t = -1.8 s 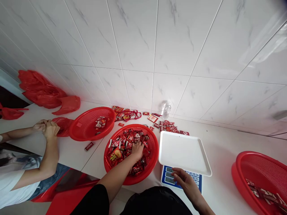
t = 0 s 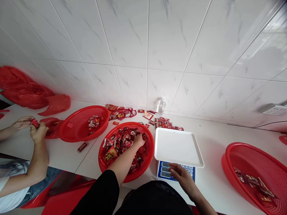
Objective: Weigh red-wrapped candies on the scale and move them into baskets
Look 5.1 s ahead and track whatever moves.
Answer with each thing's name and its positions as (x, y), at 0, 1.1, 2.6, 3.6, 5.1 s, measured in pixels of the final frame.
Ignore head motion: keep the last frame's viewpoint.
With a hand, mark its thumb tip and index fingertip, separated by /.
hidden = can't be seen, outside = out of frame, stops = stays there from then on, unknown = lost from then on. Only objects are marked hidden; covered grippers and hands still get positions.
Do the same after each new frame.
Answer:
handful of red-wrapped candies: hidden (145, 133) (173, 147) stops
left hand: (146, 140)/(143, 135) (147, 135)/(147, 134) (140, 151)/(140, 144) unknown
right hand: (171, 168)/(169, 166) (171, 170)/(168, 166) (171, 171)/(168, 167) (171, 173)/(168, 169) (171, 174)/(168, 170)

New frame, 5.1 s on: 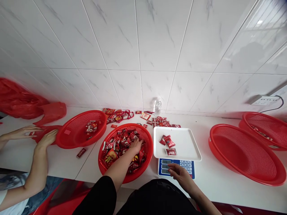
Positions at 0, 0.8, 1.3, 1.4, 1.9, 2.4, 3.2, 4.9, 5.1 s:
handful of red-wrapped candies: (168, 143) (168, 143) (168, 143) (168, 143) (168, 143) (168, 143) (168, 143) (239, 149) (238, 155)
red and white candy packet: hidden (155, 137) (158, 140) (159, 141) (156, 142) (151, 154) (158, 160) (149, 147) (149, 149)
small orange-red candy: hidden (158, 142) (164, 146) stops
left hand: (141, 147)/(143, 141) (158, 139)/(157, 137) (162, 142)/(162, 140) (163, 142)/(162, 142) (159, 140)/(160, 142) (154, 152)/(156, 153) (159, 162)/(160, 160) (152, 150)/(150, 147) (152, 151)/(151, 148)
right hand: (169, 169)/(167, 167) (171, 166)/(168, 163) (172, 167)/(169, 164) (171, 167)/(169, 164) (172, 164)/(170, 161) (172, 148)/(168, 145) (164, 153)/(164, 155) (253, 143)/(253, 147) (229, 136)/(241, 138)

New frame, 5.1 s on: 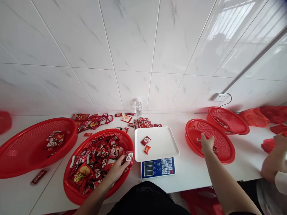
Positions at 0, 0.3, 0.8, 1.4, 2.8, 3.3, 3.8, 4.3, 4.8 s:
red and white candy packet: (129, 158) (127, 162) (123, 167) (129, 161) (136, 158) stops
small dark red candy packet: (145, 141) (145, 141) (151, 143) hidden hidden hidden hidden hidden hidden
candy bunch with round cartoon packet: hidden hidden hidden hidden hidden (122, 147) (147, 151) (147, 150) (155, 147)
left hand: (131, 160)/(131, 157) (130, 163)/(131, 159) (128, 167)/(129, 163) (139, 161)/(140, 158) (126, 157)/(126, 153) (124, 139)/(124, 140) (147, 143)/(147, 142) (143, 149)/(145, 149) (137, 147)/(138, 149)
right hand: (200, 132)/(208, 132) (146, 150)/(147, 138) (150, 144)/(150, 144) (207, 139)/(200, 137) (166, 156)/(164, 156) (164, 158)/(162, 157) (155, 161)/(154, 157) (150, 157)/(150, 147) (161, 148)/(160, 141)

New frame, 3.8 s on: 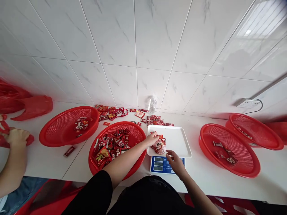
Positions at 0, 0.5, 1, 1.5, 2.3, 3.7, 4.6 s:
candy bunch with round cartoon packet: (159, 145) (159, 144) (167, 142) (164, 145) (163, 145) (163, 145) (161, 144)
left hand: (159, 137)/(159, 136) (155, 142)/(157, 142) (151, 139)/(151, 141) (137, 154)/(136, 149) unknown
right hand: (167, 154)/(165, 151) (162, 150)/(162, 142) (173, 144)/(172, 137) (168, 155)/(166, 147) (167, 160)/(165, 154) (169, 161)/(166, 156) (164, 158)/(162, 149)

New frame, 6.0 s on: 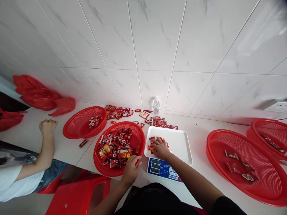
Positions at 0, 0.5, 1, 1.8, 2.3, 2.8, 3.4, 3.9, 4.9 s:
candy bunch with round cartoon packet: (160, 145) (160, 151) (157, 147) (156, 142) (158, 140) (168, 149) (169, 162) (156, 160) (156, 151)
small orange-red candy: (151, 148) (151, 148) (151, 148) (151, 148) (151, 148) (151, 148) (153, 140) (141, 144) hidden
left hand: (140, 162)/(141, 158) (143, 159)/(146, 157) (138, 153)/(141, 153) (136, 153)/(140, 153) (135, 155)/(139, 155) (149, 150)/(153, 148) (158, 142)/(160, 143) (156, 148)/(155, 148) (155, 151)/(158, 144)
right hand: (152, 151)/(149, 146) (164, 155)/(164, 146) (165, 146)/(166, 139) (152, 145)/(152, 139) (155, 140)/(156, 136) (171, 142)/(168, 145) (172, 152)/(169, 154) (157, 148)/(153, 152) (159, 144)/(157, 139)

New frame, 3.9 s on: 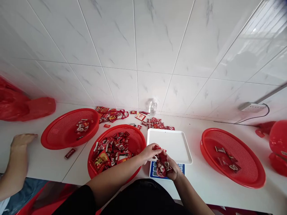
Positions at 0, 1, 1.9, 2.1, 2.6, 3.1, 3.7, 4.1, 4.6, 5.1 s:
candy bunch with round cartoon packet: (162, 164) (163, 153) (156, 160) (156, 161) (164, 164) (164, 169) (165, 169) (164, 167) (161, 157) (156, 157)
left hand: (163, 150)/(161, 151) (162, 154)/(165, 146) (154, 150)/(155, 152) (156, 152)/(157, 151) (141, 151)/(142, 147) (138, 159)/(139, 148) unknown
right hand: (163, 151)/(159, 155) (166, 146)/(162, 142) (159, 152)/(155, 146) (159, 153)/(155, 147) (165, 156)/(164, 150) (164, 161)/(162, 155) (165, 161)/(163, 155) (165, 159)/(163, 153) (160, 149)/(160, 146) (160, 151)/(160, 142)

